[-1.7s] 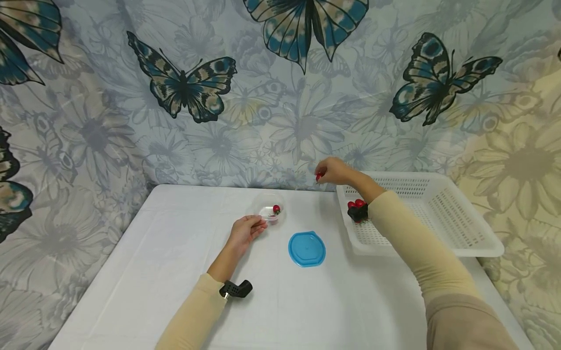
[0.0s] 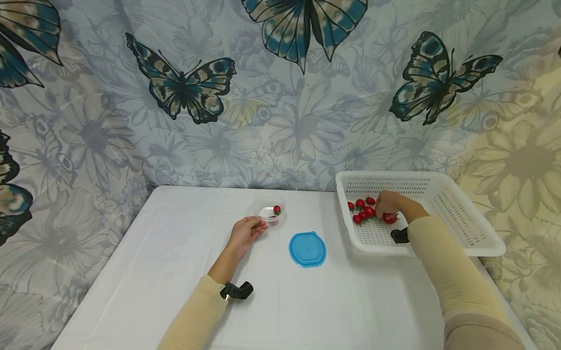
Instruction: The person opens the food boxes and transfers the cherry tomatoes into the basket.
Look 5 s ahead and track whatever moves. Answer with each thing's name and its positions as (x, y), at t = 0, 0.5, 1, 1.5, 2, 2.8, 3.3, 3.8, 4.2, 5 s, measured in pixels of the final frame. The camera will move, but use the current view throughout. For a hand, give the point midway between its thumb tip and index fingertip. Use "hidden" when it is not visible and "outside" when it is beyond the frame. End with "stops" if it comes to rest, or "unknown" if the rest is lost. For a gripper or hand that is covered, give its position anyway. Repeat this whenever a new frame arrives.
large red cherry tomato: (390, 219) (406, 227) stops
right hand: (387, 217) (389, 221) (388, 222) (383, 200) (351, 183) (303, 181) (286, 193) (277, 207) (276, 214) (276, 217)

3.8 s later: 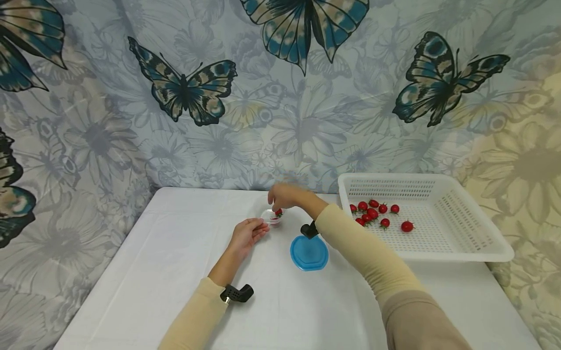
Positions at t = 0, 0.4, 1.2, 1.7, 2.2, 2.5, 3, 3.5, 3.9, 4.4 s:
small red cherry tomato: hidden hidden hidden hidden hidden hidden (270, 203) (285, 189) (304, 181) (330, 174)
right hand: (279, 209) (277, 216) (278, 219) (279, 219) (278, 219) (276, 218) (278, 206) (292, 194) (310, 184) (337, 177)

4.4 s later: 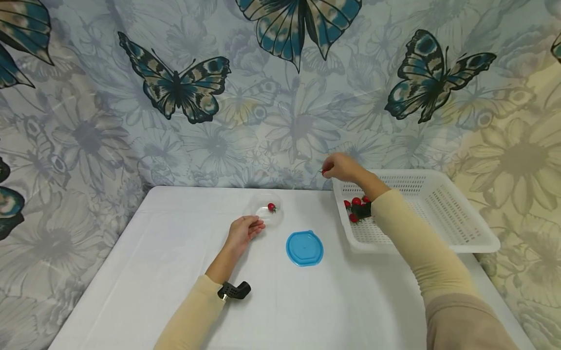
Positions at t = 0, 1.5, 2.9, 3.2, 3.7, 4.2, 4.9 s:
small red cherry tomato: (324, 171) (381, 202) (384, 214) stops
right hand: (331, 174) (387, 201) (392, 206) (382, 194) (355, 180) (320, 182) (280, 196)

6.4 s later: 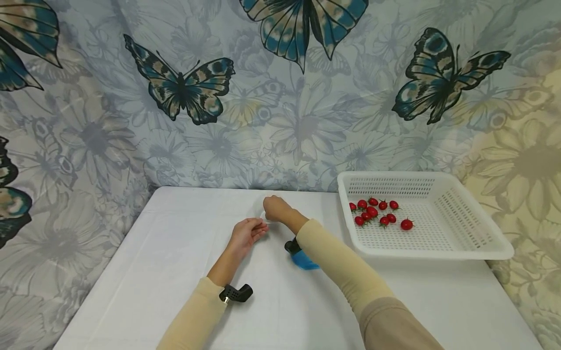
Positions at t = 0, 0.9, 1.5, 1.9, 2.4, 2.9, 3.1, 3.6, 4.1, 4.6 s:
cherry tomato with green stem: hidden (270, 203) (289, 187) (311, 179) (340, 169) (367, 169) (376, 172) (394, 178) (403, 193) (404, 206)
right hand: (276, 214) (277, 204) (300, 191) (322, 183) (346, 174) (371, 172) (380, 173) (399, 178) (411, 192) (412, 206)

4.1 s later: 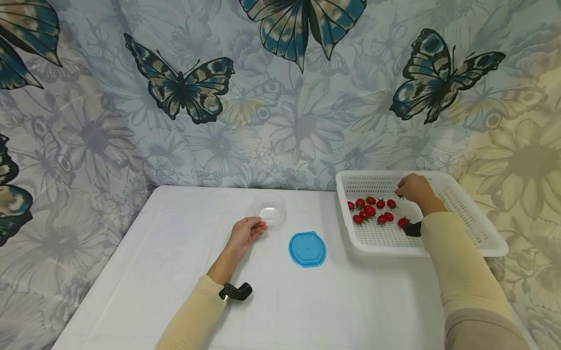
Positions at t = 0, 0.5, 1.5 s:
cherry tomato with green stem: (401, 192) (402, 205) (400, 213)
right hand: (408, 191) (409, 205) (407, 212)

